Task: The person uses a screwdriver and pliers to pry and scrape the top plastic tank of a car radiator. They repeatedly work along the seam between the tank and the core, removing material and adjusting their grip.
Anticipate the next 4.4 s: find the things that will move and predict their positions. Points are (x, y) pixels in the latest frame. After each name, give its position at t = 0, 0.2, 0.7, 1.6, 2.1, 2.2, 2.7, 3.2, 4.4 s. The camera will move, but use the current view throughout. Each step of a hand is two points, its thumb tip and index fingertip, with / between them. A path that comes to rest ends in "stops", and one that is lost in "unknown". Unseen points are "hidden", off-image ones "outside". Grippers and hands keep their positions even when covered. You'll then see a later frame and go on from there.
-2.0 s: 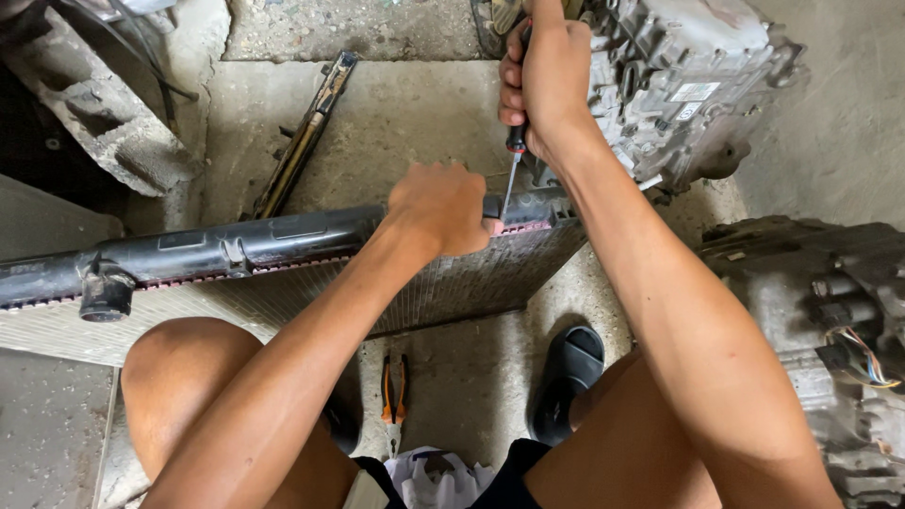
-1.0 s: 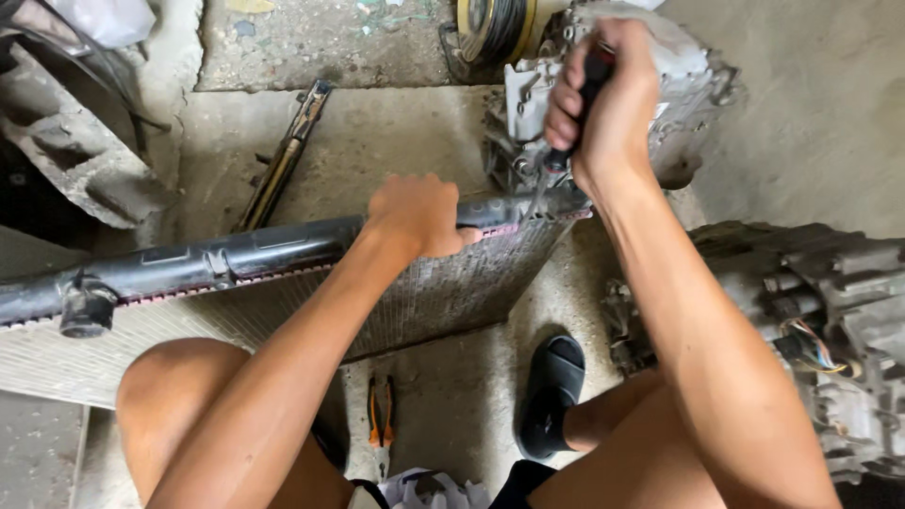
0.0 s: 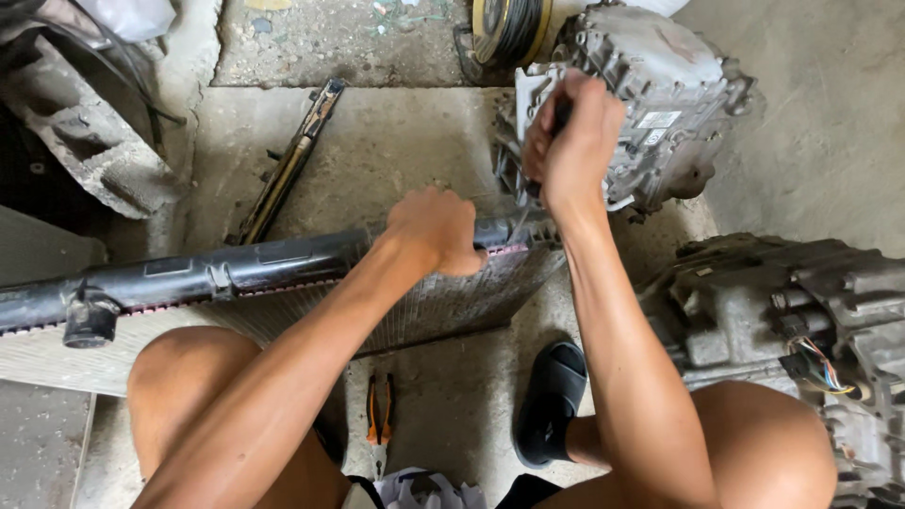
black and red handled screwdriver: (540, 165) (527, 164) (580, 186) (561, 177) (521, 148) (527, 153) (632, 184) stops
left hand: (474, 260)/(452, 241) (474, 267)/(451, 247) (472, 256)/(464, 235) (521, 237)/(467, 241) (512, 229)/(473, 241) (511, 233)/(470, 240) (505, 227)/(505, 219) (513, 241)/(502, 219) (511, 229)/(507, 219)
right hand: (587, 72)/(555, 131) (546, 65)/(526, 125) (665, 110)/(629, 155) (630, 108)/(588, 153) (554, 50)/(528, 107) (563, 61)/(539, 115) (785, 113)/(723, 142) (759, 122)/(703, 147) (759, 124)/(713, 149)

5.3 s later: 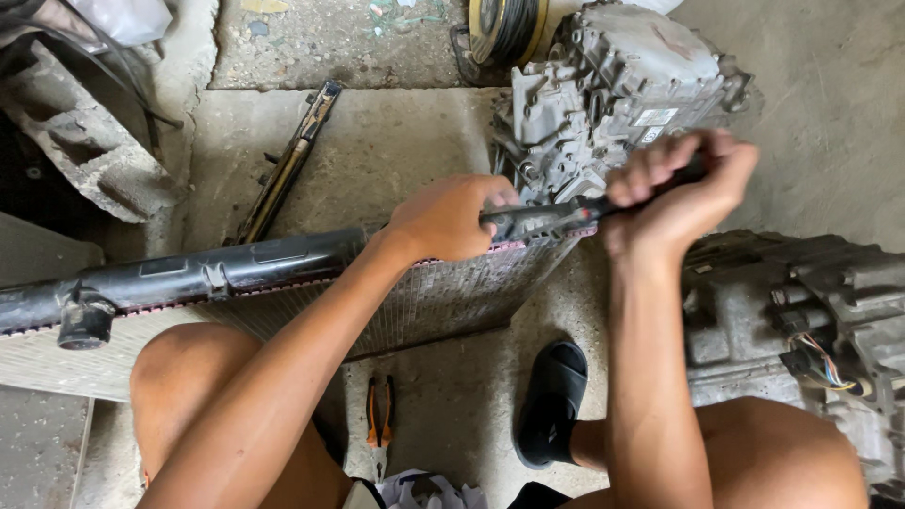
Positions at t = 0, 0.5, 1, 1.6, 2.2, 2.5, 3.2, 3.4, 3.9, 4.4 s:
black and red handled screwdriver: (605, 205) (576, 218) (587, 220) (534, 148) (591, 220) (573, 239) (539, 172) (535, 161) (529, 147) (575, 190)
left hand: (482, 230)/(512, 209) (538, 248)/(476, 243) (548, 248)/(487, 239) (529, 228)/(491, 240) (537, 252)/(493, 228) (524, 258)/(490, 222) (520, 246)/(497, 228) (523, 240)/(496, 224) (528, 239)/(499, 238) (537, 240)/(496, 240)
right hand: (727, 139)/(679, 172) (659, 170)/(611, 194) (663, 182)/(587, 224) (579, 57)/(539, 121) (672, 185)/(593, 227) (640, 223)/(569, 240) (591, 109)/(543, 158) (590, 97)/(542, 143) (572, 61)/(534, 116) (657, 127)/(596, 171)

